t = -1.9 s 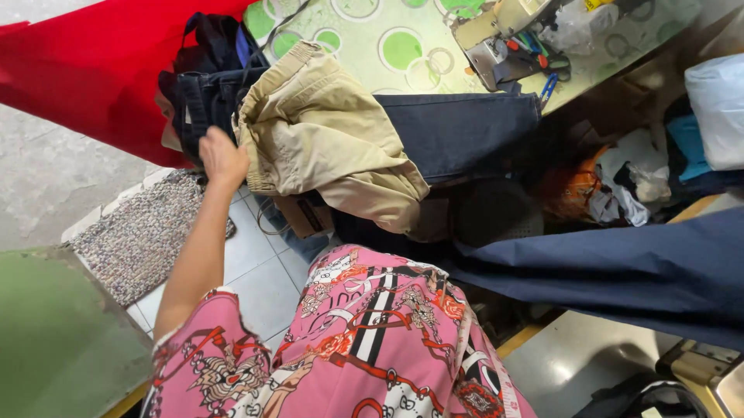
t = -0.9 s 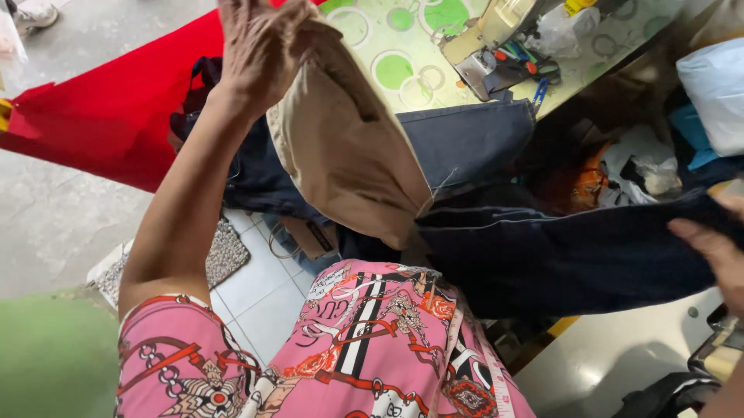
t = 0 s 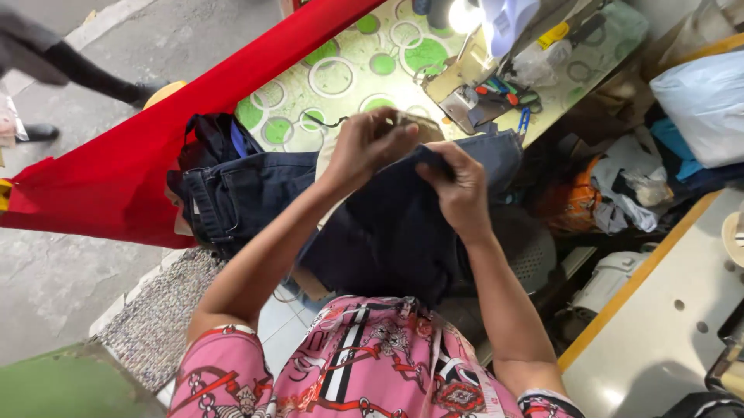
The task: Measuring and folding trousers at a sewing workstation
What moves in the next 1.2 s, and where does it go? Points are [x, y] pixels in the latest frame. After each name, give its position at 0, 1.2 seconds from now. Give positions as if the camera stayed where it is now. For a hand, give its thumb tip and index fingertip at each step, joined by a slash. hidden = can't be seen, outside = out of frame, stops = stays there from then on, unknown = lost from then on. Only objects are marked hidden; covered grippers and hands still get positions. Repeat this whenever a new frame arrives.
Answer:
khaki trousers: [334, 163] [365, 150]
navy blue trousers: [389, 232] [412, 240]
left hand: [415, 130]/[410, 129] [416, 185]/[419, 167]
right hand: [418, 164]/[419, 154] [431, 208]/[440, 191]

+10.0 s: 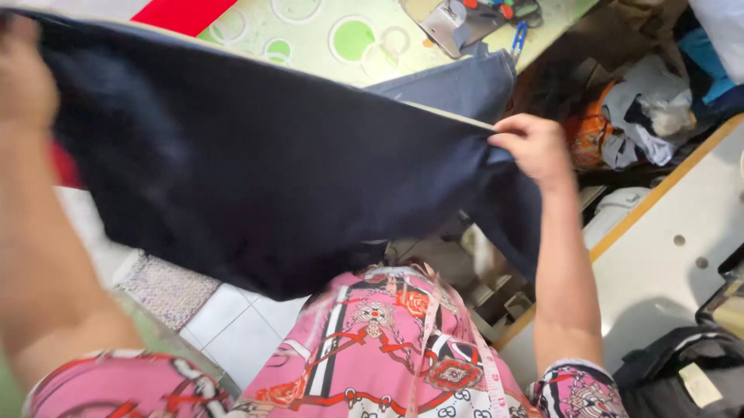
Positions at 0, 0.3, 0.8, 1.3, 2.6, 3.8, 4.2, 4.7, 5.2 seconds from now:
khaki trousers: [436, 113] [351, 225] [360, 223] [382, 200] [280, 84] [298, 106] [297, 112] [284, 125] [283, 146]
navy blue trousers: [285, 168] [307, 144] [310, 145] [315, 114] [305, 156] [323, 148] [318, 150] [304, 162] [300, 180]
right hand: [495, 140]/[496, 131] [467, 124]/[470, 119] [467, 116]/[467, 113] [460, 112]/[462, 106] [491, 161]/[479, 156] [477, 108]/[489, 78] [402, 155]/[394, 152] [395, 147]/[393, 130] [409, 134]/[416, 106]

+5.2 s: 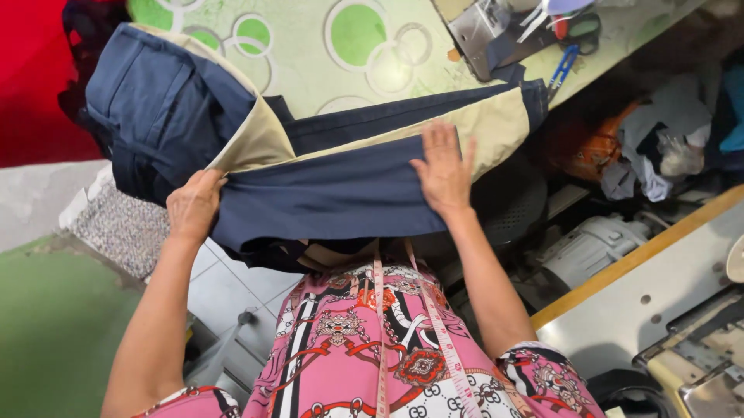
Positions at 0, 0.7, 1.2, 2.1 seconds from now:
right hand: [410, 158]/[424, 127] [440, 140]/[456, 126] [447, 125]/[448, 116] [439, 124]/[447, 112]

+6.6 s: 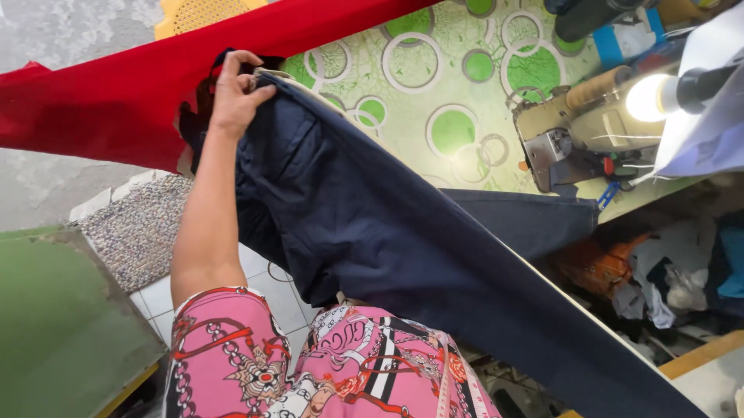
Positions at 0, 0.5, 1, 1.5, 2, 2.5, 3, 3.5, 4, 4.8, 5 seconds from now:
khaki trousers: [482, 230] [495, 239] [499, 238] [404, 170] [362, 148] [371, 170] [371, 173] [344, 202] [333, 221] [345, 214] [348, 214]
navy blue trousers: [413, 244] [417, 257] [423, 258] [376, 233] [367, 237] [375, 234] [380, 235] [365, 257] [366, 272] stops
left hand: [276, 90]/[259, 64] [282, 99]/[274, 85] [280, 99]/[270, 86] [264, 112]/[250, 102] [264, 119]/[255, 96] [232, 129]/[219, 108] [225, 136]/[203, 118] [204, 199]/[175, 181] [193, 226]/[163, 211] [197, 205]/[164, 187] [196, 200]/[164, 178]

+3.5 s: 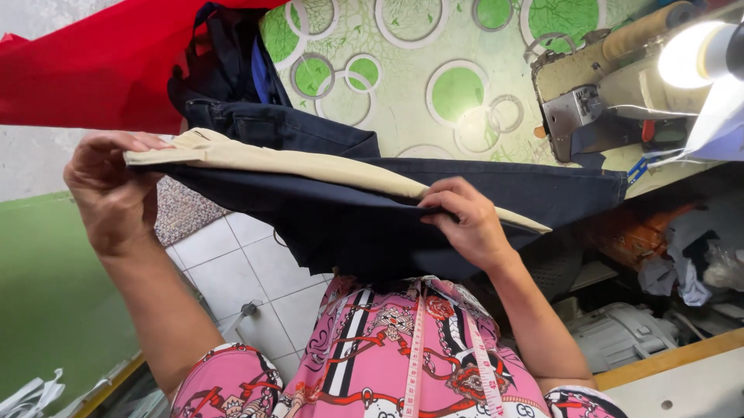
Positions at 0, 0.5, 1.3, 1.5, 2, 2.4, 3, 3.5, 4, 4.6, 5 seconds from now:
khaki trousers: [325, 170] [316, 191] [329, 183] [331, 183] [341, 173] [344, 166] [430, 164] [512, 216] [432, 214] [348, 153] [312, 114]
navy blue trousers: [349, 230] [351, 245] [357, 240] [355, 240] [333, 230] [326, 226] [380, 208] [403, 233] [403, 247] [400, 248] [394, 204]
left hand: [173, 168]/[137, 150] [162, 198]/[126, 183] [165, 175]/[126, 157] [164, 170]/[126, 147] [189, 150]/[160, 121] [181, 137]/[159, 118] [387, 118]/[400, 84] [420, 194]/[420, 186] [375, 211]/[378, 202] [284, 177]/[289, 164] [257, 149]/[252, 133]
right hand: [424, 215]/[422, 207] [425, 226]/[414, 211] [431, 212]/[434, 204] [443, 211]/[432, 219] [440, 220]/[439, 216] [441, 210]/[446, 204] [432, 189]/[444, 179] [432, 192]/[448, 179] [501, 264]/[506, 258] [597, 294]/[594, 278] [591, 192]/[609, 166]

